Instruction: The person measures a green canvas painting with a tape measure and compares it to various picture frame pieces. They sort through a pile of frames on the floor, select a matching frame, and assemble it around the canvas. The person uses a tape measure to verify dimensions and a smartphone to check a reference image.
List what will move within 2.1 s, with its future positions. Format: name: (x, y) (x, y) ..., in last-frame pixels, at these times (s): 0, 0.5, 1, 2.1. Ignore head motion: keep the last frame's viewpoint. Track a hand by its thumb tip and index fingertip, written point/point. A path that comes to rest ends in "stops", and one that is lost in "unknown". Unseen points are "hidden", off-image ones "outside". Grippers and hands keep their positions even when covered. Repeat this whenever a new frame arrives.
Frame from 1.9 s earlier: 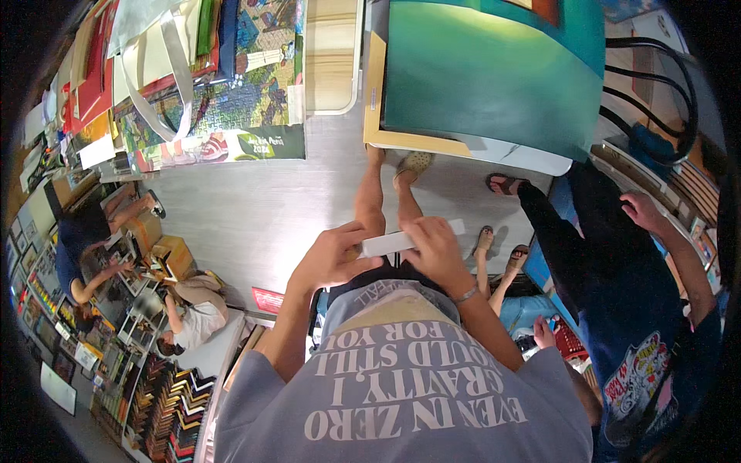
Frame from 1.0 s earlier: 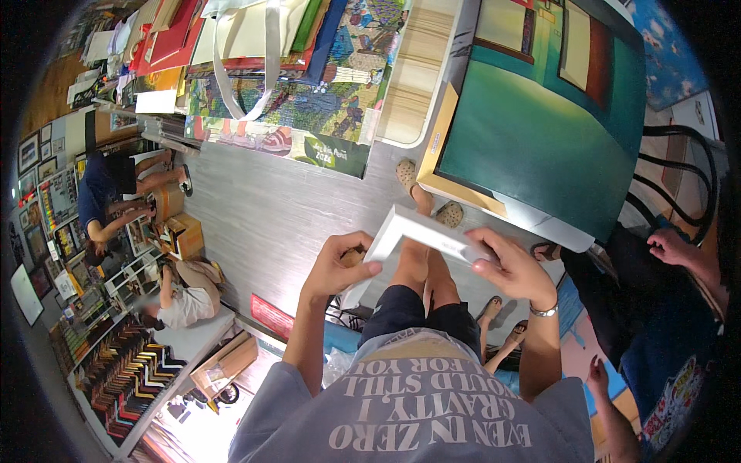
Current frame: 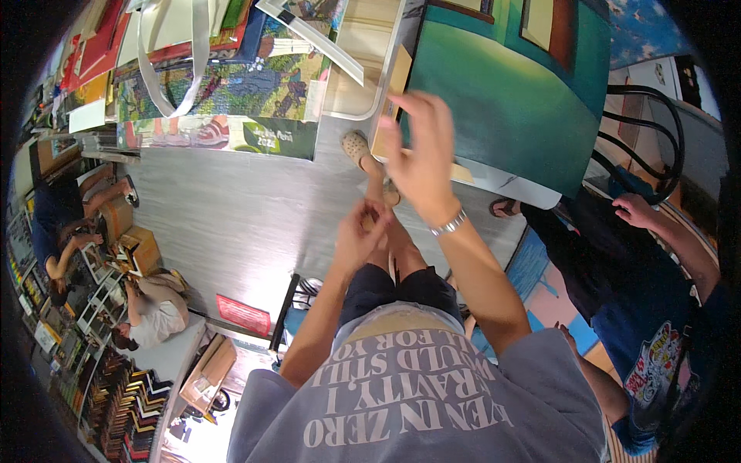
short wooden moulding sample with black patches: (373, 222) (360, 160) (377, 216) (491, 210)
left hand: (388, 217)/(380, 212) (383, 149)/(370, 139) (312, 172)/(365, 162) (393, 147)/(371, 125)
right hand: (384, 122)/(398, 98) (456, 180)/(462, 165) (392, 236)/(391, 210) (486, 215)/(489, 198)

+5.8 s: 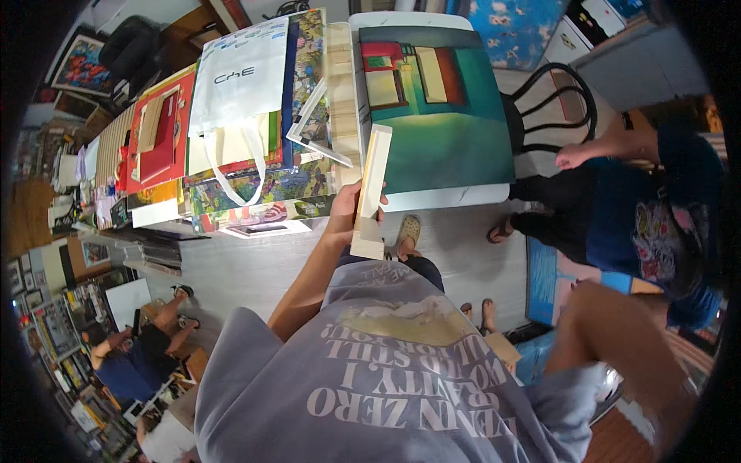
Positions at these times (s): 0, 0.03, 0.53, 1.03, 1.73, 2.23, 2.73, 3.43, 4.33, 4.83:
yellow wooden L-shaped frame corner sample: (369, 208) (373, 206) (383, 214) (384, 232) (376, 218) (372, 213) (370, 207) (366, 222) (416, 137) (426, 135)
short wooden moulding sample with black patches: hidden hidden (484, 219) (460, 230) (523, 195) (525, 190) (464, 219) (458, 217) (495, 226) (492, 205)
left hand: (365, 179)/(385, 185) (369, 178)/(388, 184) (376, 190)/(377, 186) (388, 221)/(377, 209) (379, 210)/(367, 198) (378, 200)/(366, 192) (372, 196)/(364, 189) (371, 217)/(362, 213) (337, 140)/(409, 130) (369, 127)/(426, 126)
right hand: (700, 245)/(717, 239) (686, 239)/(702, 231) (485, 209)/(466, 202) (449, 228)/(445, 226) (520, 182)/(519, 187) (520, 178)/(519, 183) (451, 217)/(453, 212) (446, 217)/(449, 208) (499, 246)/(445, 193) (491, 215)/(441, 185)

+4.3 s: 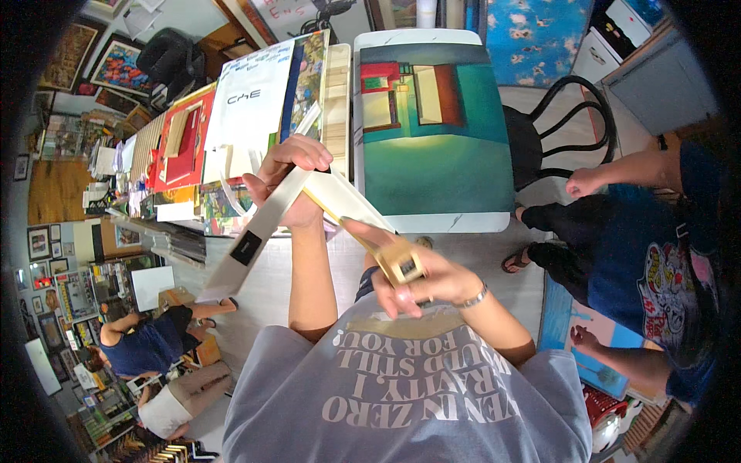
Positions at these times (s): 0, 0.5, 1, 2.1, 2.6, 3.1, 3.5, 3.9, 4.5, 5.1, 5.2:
yellow wooden L-shaped frame corner sample: (307, 176) (310, 174) (321, 184) (330, 214) (348, 245) (352, 227) (350, 234) (334, 227) (361, 230) (455, 234) (456, 236)
short wooden moulding sample with black patches: (403, 266) (404, 243) (391, 240) (450, 265) (470, 270) (402, 281) (389, 288) (412, 301) (464, 291) (544, 284) (543, 287)
left hand: (236, 184)/(307, 169) (241, 177)/(315, 165) (257, 178)/(323, 173) (284, 210)/(328, 201) (324, 227)/(349, 234) (347, 188)/(361, 206) (358, 195)/(364, 212) (320, 193)/(338, 203) (339, 193)/(362, 204) (449, 201)/(450, 213) (455, 203)/(454, 215)
right hand: (394, 290)/(357, 227) (390, 255)/(352, 220) (372, 251)/(351, 236) (425, 279)/(437, 239) (456, 266)/(451, 252) (405, 292)/(375, 246) (399, 297)/(362, 254) (422, 311)/(379, 271) (448, 298)/(438, 265) (527, 269)/(531, 251) (528, 273)/(532, 257)

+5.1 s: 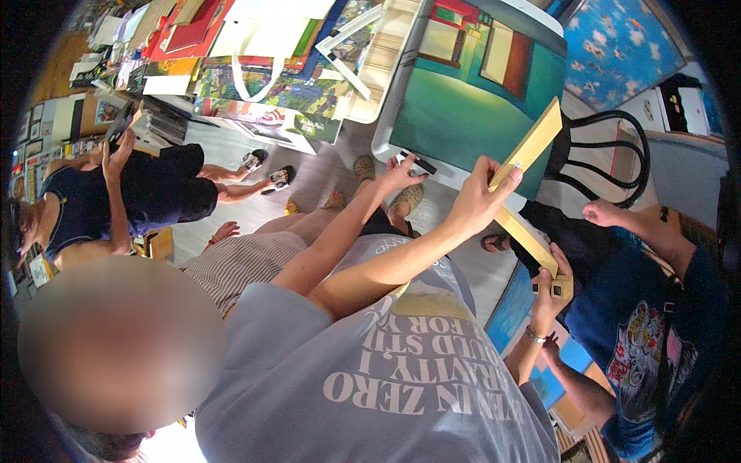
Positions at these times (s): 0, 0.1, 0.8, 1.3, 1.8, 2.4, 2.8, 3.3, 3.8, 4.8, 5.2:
yellow wooden L-shaped frame corner sample: (494, 201) (494, 204) (483, 200) (477, 196) (463, 188) (343, 163) (312, 142) (314, 109) (440, 176) (414, 169) (430, 179)
short wooden moulding sample with black patches: (553, 288) (550, 290) (541, 289) (547, 287) (547, 273) (487, 209) (513, 185) (546, 194) (533, 178) (432, 173) (448, 185)
left hand: (515, 169)/(500, 179) (517, 174)/(502, 182) (507, 170)/(495, 179) (496, 164)/(488, 175) (470, 157)/(473, 171) (344, 145)/(356, 150) (319, 123)/(315, 119) (327, 88)/(327, 92) (454, 165)/(454, 166) (424, 151)/(430, 140) (446, 163)/(442, 143)
right hand: (545, 267)/(553, 252) (542, 271)/(550, 257) (529, 270)/(538, 257) (540, 269)/(548, 257) (552, 255)/(551, 248) (507, 202)/(483, 184) (525, 188)/(512, 169) (552, 202)/(552, 181) (537, 184)/(542, 170) (519, 233)/(486, 177) (524, 208)/(474, 130)

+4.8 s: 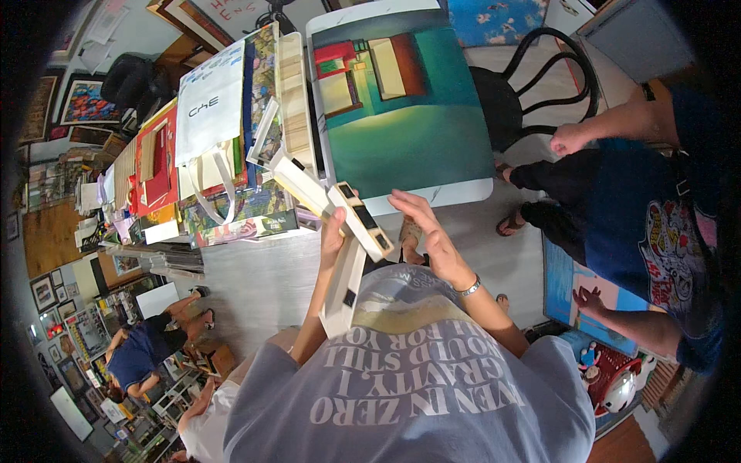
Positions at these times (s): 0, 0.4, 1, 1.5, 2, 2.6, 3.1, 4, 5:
yellow wooden L-shaped frame corner sample: (345, 226) (345, 233) (340, 238) (343, 239) (336, 233) (331, 231) (368, 239) (379, 230) (300, 248)
short wooden moulding sample with black patches: (361, 220) (363, 228) (360, 246) (372, 239) (361, 229) (351, 220) (396, 228) (410, 209) (416, 202)
left hand: (340, 209)/(350, 193) (343, 216)/(347, 196) (340, 228)/(357, 207) (355, 229)/(350, 198) (342, 220)/(332, 199) (331, 213)/(328, 198) (373, 228)/(369, 221) (385, 221)/(383, 218) (294, 234)/(295, 228)
right hand: (431, 238)/(392, 202) (398, 223)/(345, 179) (374, 239)/(361, 196) (354, 209)/(359, 205) (365, 226)/(372, 216) (385, 235)/(389, 229) (416, 224)/(416, 219) (430, 205)/(433, 200) (432, 198)/(435, 195)

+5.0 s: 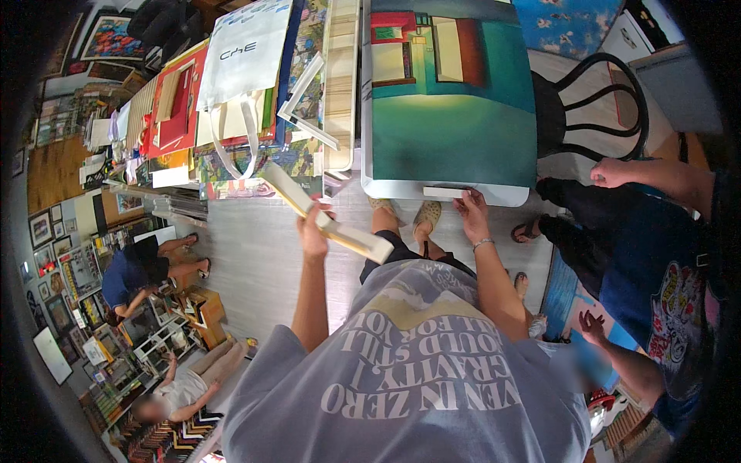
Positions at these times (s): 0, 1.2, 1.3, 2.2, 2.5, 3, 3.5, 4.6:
yellow wooden L-shaped frame corner sample: (321, 220) (361, 217) (360, 218) (354, 229) (348, 233) (343, 238) (353, 228) (391, 204)
short wooden moulding sample with black patches: (447, 192) (427, 248) (426, 251) (461, 220) (463, 194) (464, 191) (460, 186) (437, 170)
left hand: (317, 204)/(318, 197) (318, 179)/(363, 173) (319, 179)/(364, 174) (322, 191)/(356, 198) (317, 198)/(350, 206) (310, 204)/(346, 208) (346, 203)/(357, 204) (392, 180)/(402, 175)
right hand: (465, 192)/(467, 190) (396, 221)/(355, 185) (393, 222)/(354, 188) (474, 205)/(474, 196) (479, 192)/(485, 190) (481, 191)/(485, 187) (482, 185)/(472, 184) (471, 177)/(455, 170)

